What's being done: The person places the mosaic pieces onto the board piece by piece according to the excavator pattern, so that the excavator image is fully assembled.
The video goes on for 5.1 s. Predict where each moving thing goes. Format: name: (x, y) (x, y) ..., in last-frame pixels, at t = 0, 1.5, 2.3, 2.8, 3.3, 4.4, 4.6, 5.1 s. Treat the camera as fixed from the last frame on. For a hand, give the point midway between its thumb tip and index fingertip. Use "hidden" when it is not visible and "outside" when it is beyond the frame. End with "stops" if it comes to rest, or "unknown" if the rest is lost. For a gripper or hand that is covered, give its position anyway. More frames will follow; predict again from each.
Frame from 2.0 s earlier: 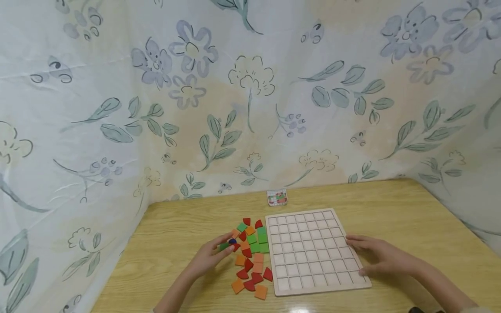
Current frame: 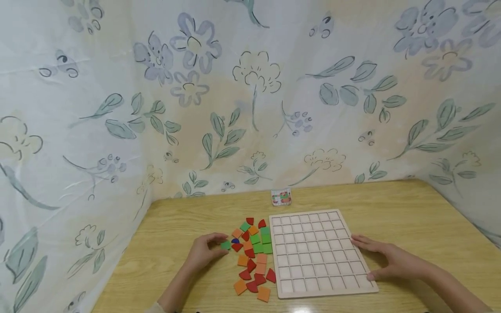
green square tile: (225, 246) (290, 235) stops
left hand: (230, 245) (295, 236) (296, 239) (295, 238) (273, 232) (257, 218) stops

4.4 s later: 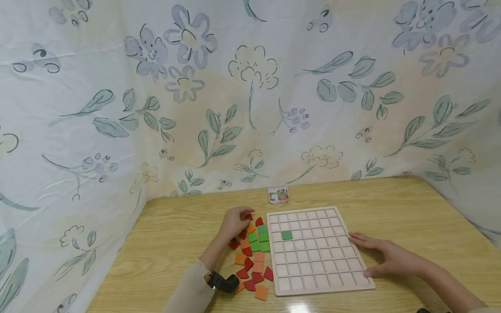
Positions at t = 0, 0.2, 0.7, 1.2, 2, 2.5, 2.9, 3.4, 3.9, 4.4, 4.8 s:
red quarter-circle tile: (248, 217) (248, 217) (249, 216) (253, 217) (274, 232) (276, 235) stops
left hand: (254, 217) (254, 217) (254, 217) (258, 218) (280, 233) (282, 236) (280, 235) (279, 234) (250, 225) (244, 223) (244, 222)

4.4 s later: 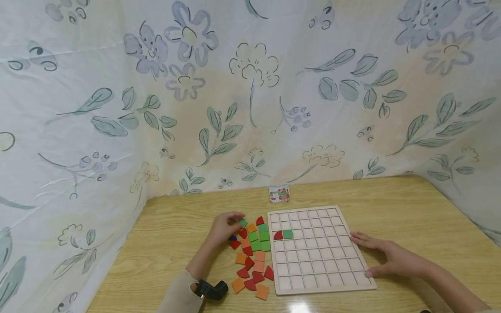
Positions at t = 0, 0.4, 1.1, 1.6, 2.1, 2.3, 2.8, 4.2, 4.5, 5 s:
green square tile: (243, 223) (243, 223) (243, 223) (242, 219) (256, 230) (262, 234) (272, 245) (278, 245) stops
left hand: (245, 222) (245, 221) (245, 224) (245, 220) (258, 231) (264, 236) (276, 245) (281, 246) stops

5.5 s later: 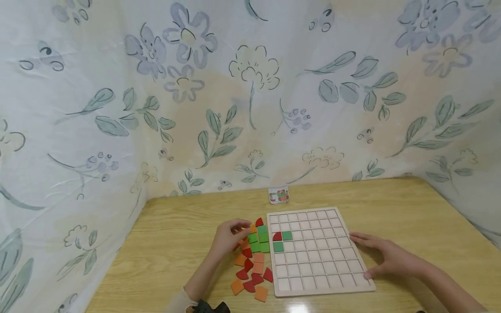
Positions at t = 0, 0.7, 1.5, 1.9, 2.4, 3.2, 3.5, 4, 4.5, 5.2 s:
salmon-orange square tile: (233, 232) (233, 231) (232, 231) (256, 239) (278, 258) stops
left hand: (253, 228) (237, 229) (235, 231) (258, 241) (281, 260) (285, 260) (277, 254) (238, 248) (238, 245) (240, 244)

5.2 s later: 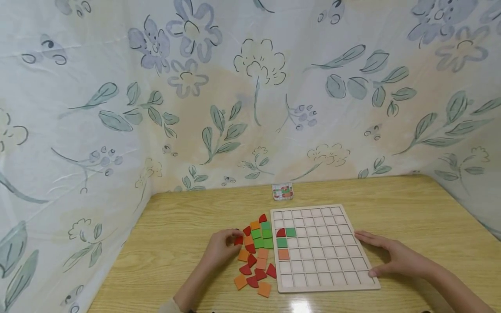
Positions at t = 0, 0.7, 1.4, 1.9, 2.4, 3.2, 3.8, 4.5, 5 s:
red quarter-circle tile: (238, 241) (239, 243) (237, 243) (245, 243) (277, 264) (286, 267) stops
left hand: (244, 242) (243, 244) (243, 242) (251, 244) (284, 266) (292, 267) (293, 270) (250, 236) (251, 226)

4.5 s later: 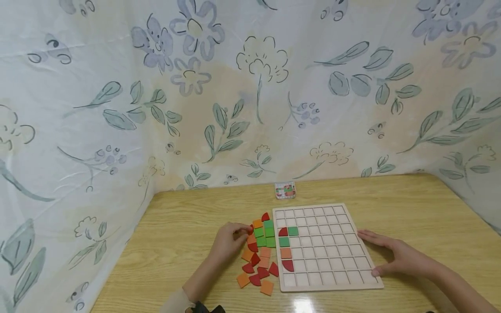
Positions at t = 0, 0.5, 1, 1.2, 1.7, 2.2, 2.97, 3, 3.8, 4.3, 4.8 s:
red quarter-circle tile: (250, 229) (250, 225) (250, 226) (249, 226) (253, 223) (280, 241) (299, 263) stops
left hand: (252, 235) (253, 225) (252, 226) (251, 226) (258, 226) (284, 244) (307, 265) (306, 265) (305, 268) (304, 264) (298, 252)

